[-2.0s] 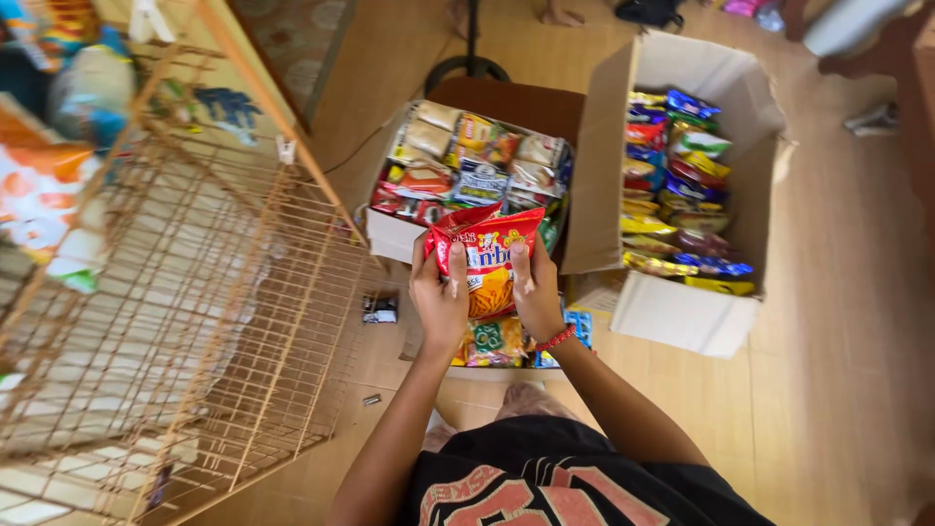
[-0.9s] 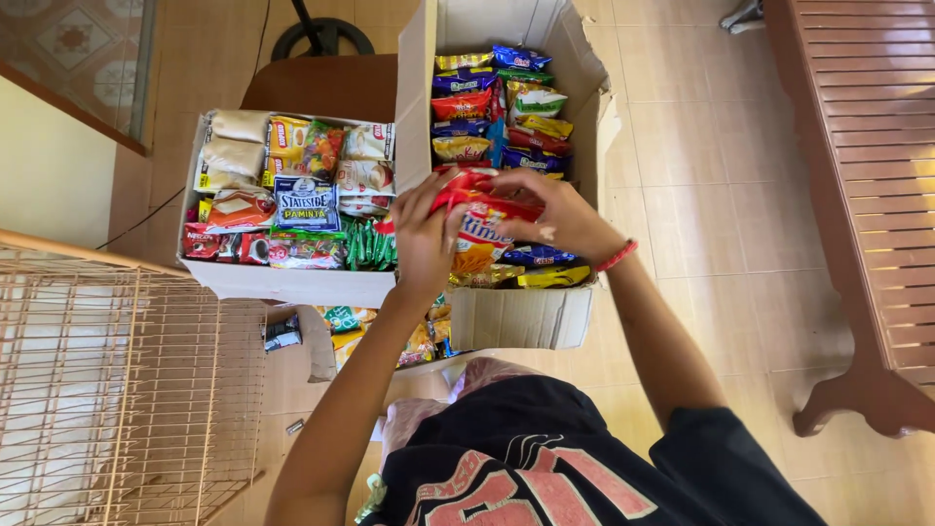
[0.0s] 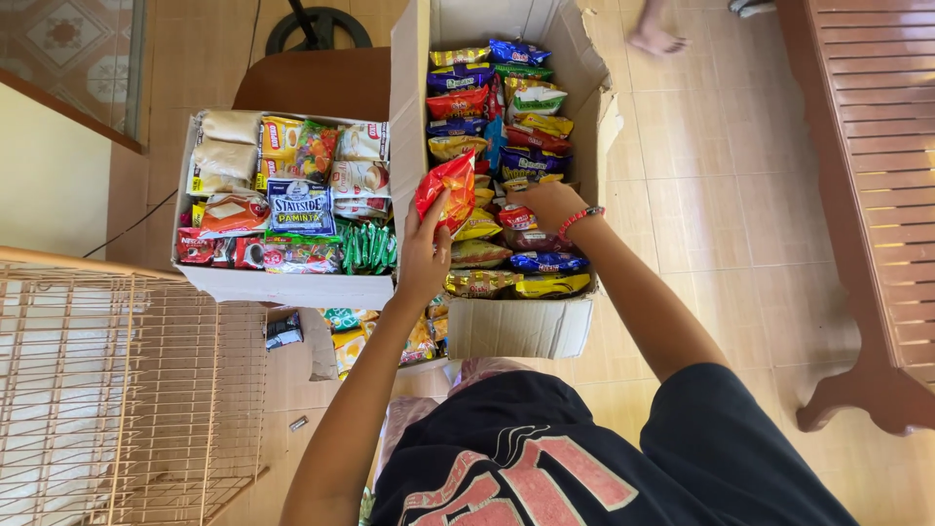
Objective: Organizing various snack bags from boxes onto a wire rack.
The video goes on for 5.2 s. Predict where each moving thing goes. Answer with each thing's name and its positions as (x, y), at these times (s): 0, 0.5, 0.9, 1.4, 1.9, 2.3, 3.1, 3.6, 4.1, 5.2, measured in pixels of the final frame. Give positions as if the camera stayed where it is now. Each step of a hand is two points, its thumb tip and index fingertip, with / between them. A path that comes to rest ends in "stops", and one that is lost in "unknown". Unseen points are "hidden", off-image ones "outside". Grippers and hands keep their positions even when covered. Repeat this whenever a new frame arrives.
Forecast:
red Rinbee snack bag: (517, 218) (518, 218) (551, 225) (551, 225) (551, 225) (551, 225) (551, 225) (515, 234) (543, 281) (543, 281)
red Rinbee snack bag: (447, 191) (436, 191) (478, 196) (470, 193) (445, 221) (444, 223) (460, 233) stops
left hand: (444, 227)/(444, 189) (428, 217)/(432, 181) (456, 206)/(476, 190) (468, 261)/(472, 250) (449, 265)/(455, 264) (449, 268)/(455, 262) (418, 268)/(439, 244) (425, 262)/(440, 245) (397, 272)/(415, 247) outside
right hand: (540, 216)/(509, 202) (537, 220)/(517, 201) (499, 218)/(498, 140) (491, 213)/(481, 176) (456, 231)/(440, 210) (458, 232)/(447, 217) (479, 206)/(483, 183) (528, 241)/(518, 223) (502, 232)/(482, 190) outside

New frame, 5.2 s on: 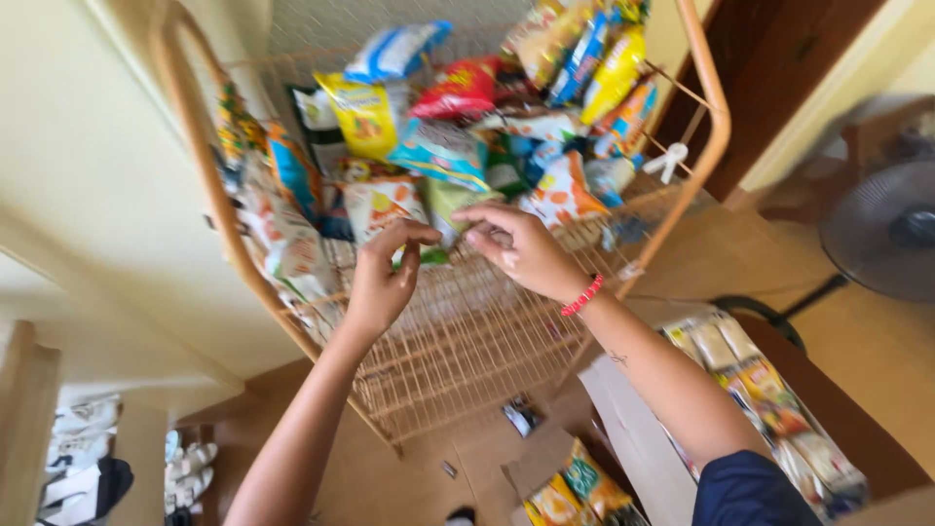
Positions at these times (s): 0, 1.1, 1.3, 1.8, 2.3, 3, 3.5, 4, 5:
blue Mr. Chips bag: (397, 51) (377, 191) (312, 183) (292, 192) (434, 254) (707, 400) (837, 478) outside outside
white and orange Clover Chips bag: (383, 205) (383, 205) (383, 205) (372, 233) (433, 153) (758, 396) outside outside outside
left hand: (413, 247)/(433, 235) (391, 223)/(364, 179) (339, 209)/(299, 181) (314, 222)/(279, 202) (397, 235)/(415, 188) (653, 356)/(670, 365) (774, 438)/(774, 441) (822, 486)/(809, 494) outside/(840, 518)
right hand: (468, 243)/(452, 224) (432, 184)/(419, 168) (429, 199)/(421, 165) (395, 266)/(387, 188) (505, 239)/(542, 156) (745, 426)/(720, 408) outside outside outside/(913, 514)

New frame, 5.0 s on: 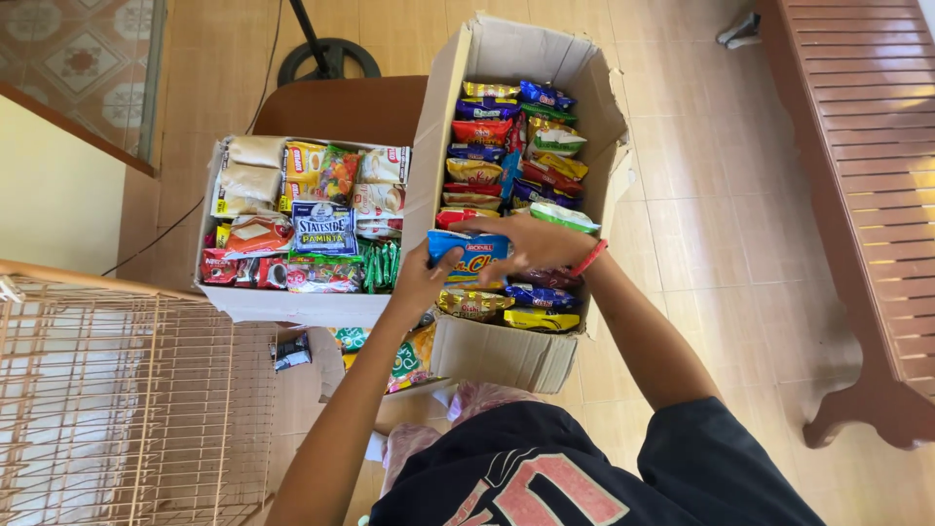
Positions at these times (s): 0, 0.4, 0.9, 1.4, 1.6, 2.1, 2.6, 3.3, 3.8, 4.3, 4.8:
blue Mr. Chips bag: (467, 256) (495, 156) (474, 183) (480, 215) stops
left hand: (461, 252)/(458, 246) (468, 273)/(455, 231) (453, 277)/(466, 240) (432, 290)/(447, 263) (385, 300)/(396, 280) (235, 407)/(244, 390) outside outside outside outside outside
right hand: (473, 263)/(452, 221) (500, 184)/(491, 149) (494, 205)/(474, 185) (485, 206)/(474, 178) (450, 223)/(430, 200) (232, 392)/(207, 394) outside outside outside outside outside

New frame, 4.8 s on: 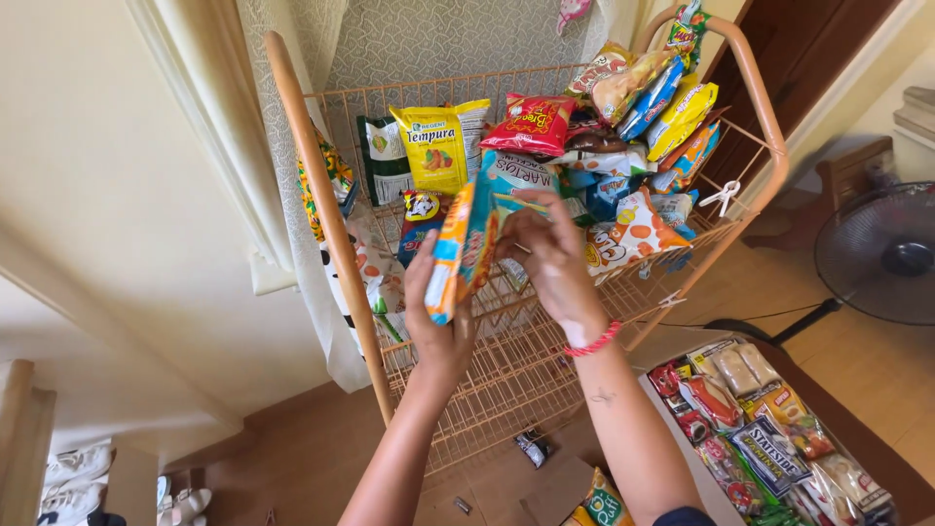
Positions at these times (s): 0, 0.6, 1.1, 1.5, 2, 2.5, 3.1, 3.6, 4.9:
blue and orange Cheez on Chips bag: (467, 245) (448, 265) (509, 297) (547, 355) (571, 361) (585, 380) (682, 464) outside outside
white and orange Clover Chips bag: (380, 278) (376, 237) (494, 200) (546, 263) (581, 284) (615, 299) (713, 404) (872, 486) (875, 503)
left hand: (463, 280)/(430, 256) (447, 304)/(401, 279) (484, 307)/(469, 275) (526, 329)/(523, 297) (544, 335)/(547, 322) (557, 352)/(562, 338) (658, 452)/(667, 421) (826, 517)/(826, 494) (832, 486)/(852, 471)
right hand: (516, 237)/(515, 199) (449, 293)/(440, 254) (546, 249)/(542, 207) (610, 286)/(599, 244) (635, 328)/(628, 309) (671, 308)/(660, 316) (729, 409)/(722, 392) (836, 515)/(853, 516) outside

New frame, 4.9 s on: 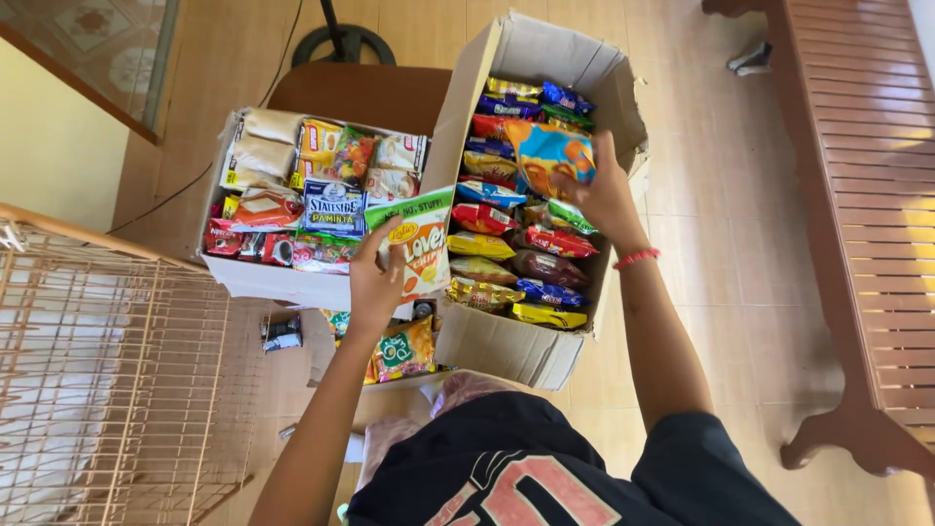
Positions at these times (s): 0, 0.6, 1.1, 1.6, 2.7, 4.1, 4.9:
blue and orange Cheez on Chips bag: (552, 158) (491, 191) (499, 168) stops
white and orange Clover Chips bag: (415, 245) (421, 260) (478, 231) (589, 138) (577, 194) hidden hidden
left hand: (403, 249)/(402, 221) (407, 275)/(404, 245) (448, 235)/(462, 224) (513, 269)/(512, 227) (467, 247)/(463, 207) outside outside
right hand: (550, 176)/(582, 148) (481, 205)/(487, 183) (481, 225)/(460, 197) (593, 163)/(602, 140) (489, 204)/(484, 164) outside outside

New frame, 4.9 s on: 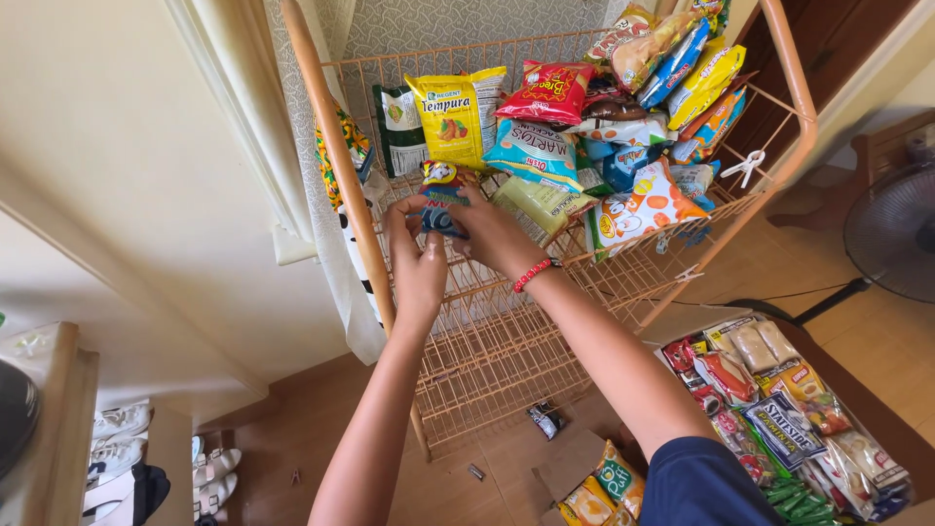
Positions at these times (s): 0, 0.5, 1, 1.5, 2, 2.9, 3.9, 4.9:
blue Boy Bawang cornick bag: (443, 202) (463, 161) (517, 214) (595, 322) (594, 347) (548, 313) (580, 320) (725, 381)
white and orange Clover Chips bag: (643, 210) (643, 210) (643, 210) (643, 210) (643, 210) (643, 210) (648, 254) (713, 449)
left hand: (436, 238)/(422, 203) (460, 241)/(432, 184) (498, 254)/(496, 196) (603, 325)/(578, 273) (602, 359)/(558, 294) (569, 353)/(528, 286) (595, 344)/(579, 306) (698, 407)/(700, 402)
right hand: (460, 248)/(458, 224) (479, 175)/(494, 184) (558, 230)/(552, 241) (674, 258)/(675, 236) (605, 294)/(607, 294) (682, 223)/(694, 214) (697, 297)/(699, 310) (737, 442)/(792, 420)

